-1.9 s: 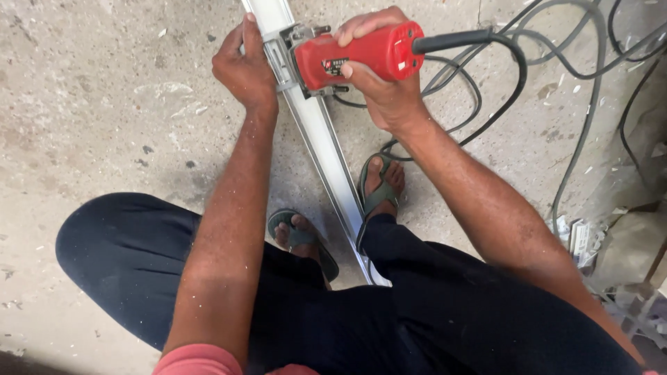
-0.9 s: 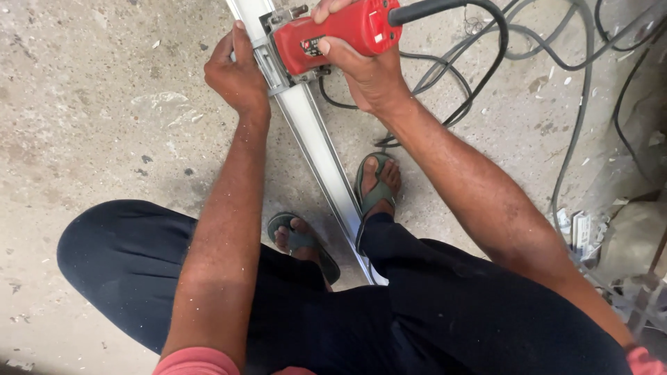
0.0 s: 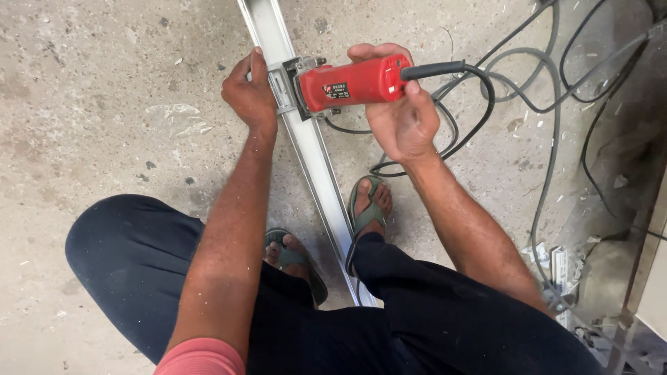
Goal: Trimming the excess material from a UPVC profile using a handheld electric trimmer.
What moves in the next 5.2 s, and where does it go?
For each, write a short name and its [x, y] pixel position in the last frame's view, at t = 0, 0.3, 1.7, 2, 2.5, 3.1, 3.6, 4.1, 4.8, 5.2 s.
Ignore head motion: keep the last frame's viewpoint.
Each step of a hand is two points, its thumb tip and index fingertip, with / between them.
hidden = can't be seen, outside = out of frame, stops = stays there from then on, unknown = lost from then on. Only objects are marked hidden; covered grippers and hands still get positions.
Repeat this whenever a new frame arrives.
red handheld electric trimmer: [338, 85] [336, 86] [342, 80] [346, 77] [352, 74] [355, 76] [385, 74] [521, 78] [530, 87] [536, 90]
large white UPVC window frame: [315, 161] [315, 161] [315, 161] [315, 161] [315, 161] [315, 161] [315, 161] [315, 161] [310, 94] [307, 83]
left hand: [256, 51]/[256, 51] [256, 52]/[254, 50] [241, 65]/[254, 67] [253, 82]/[265, 90] [256, 76]/[271, 99] [263, 88]/[262, 82] [264, 91]/[265, 83] [301, 200]/[319, 202] [286, 84]/[276, 83] [330, 169]/[321, 163]
right hand: [417, 84]/[379, 50] [402, 79]/[379, 60] [350, 88]/[378, 56] [362, 83]/[390, 50] [370, 83]/[395, 50] [372, 83]/[399, 49] [431, 65]/[440, 43] [572, 91]/[568, 66] [571, 110]/[574, 91] [571, 120]/[574, 101]

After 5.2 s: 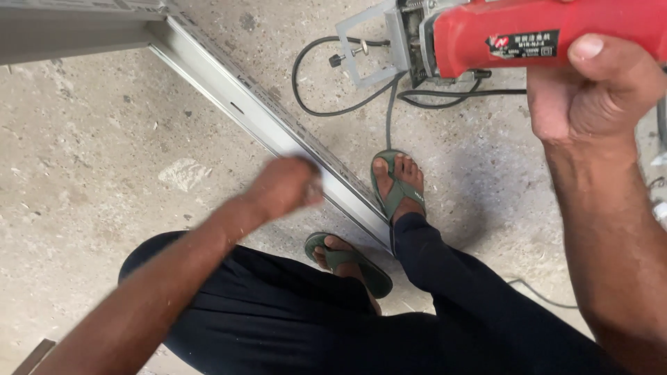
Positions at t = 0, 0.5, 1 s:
red handheld electric trimmer: [505, 37] [512, 50] [531, 65]
large white UPVC window frame: [261, 123] [272, 129] [272, 129]
left hand: [319, 198]/[309, 194] [223, 166]/[218, 148] [202, 145]/[194, 152]
right hand: [583, 63]/[580, 30] [579, 64]/[588, 40] [598, 94]/[600, 62]

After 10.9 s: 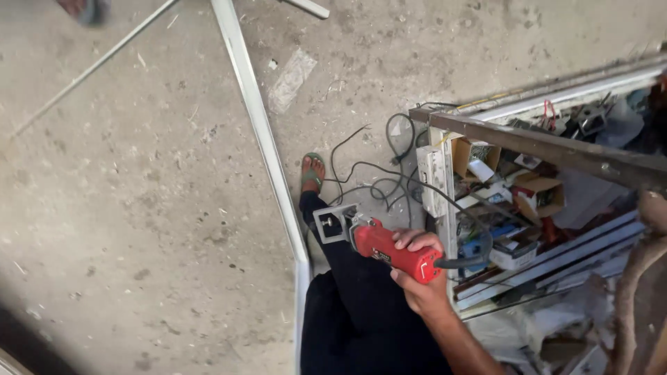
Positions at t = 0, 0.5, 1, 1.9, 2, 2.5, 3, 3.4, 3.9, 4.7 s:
red handheld electric trimmer: [384, 245] [402, 277] [406, 247] [378, 232] [373, 232] [355, 205] [351, 180] [354, 172] [390, 185] [418, 175]
large white UPVC window frame: hidden hidden hidden [261, 216] [256, 220] [235, 231] [231, 220] [236, 211] [318, 189] outside
right hand: [391, 280]/[411, 255] [415, 304]/[442, 279] [410, 267]/[437, 245] [394, 250]/[411, 224] [390, 249]/[406, 224] [373, 216]/[391, 192] [370, 186]/[388, 167] [373, 179]/[391, 160] [398, 192]/[424, 176] [384, 182]/[412, 163]

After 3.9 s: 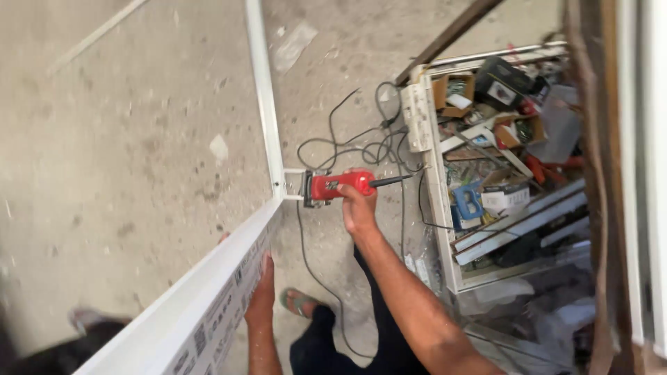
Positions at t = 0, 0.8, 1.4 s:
red handheld electric trimmer: [331, 186] [338, 162] hidden
large white UPVC window frame: [275, 198] outside outside
left hand: [269, 256]/[226, 240] [291, 219]/[284, 201] [310, 153]/[317, 128]
right hand: [339, 189]/[353, 173] [317, 174]/[330, 154] [321, 132]/[335, 114]

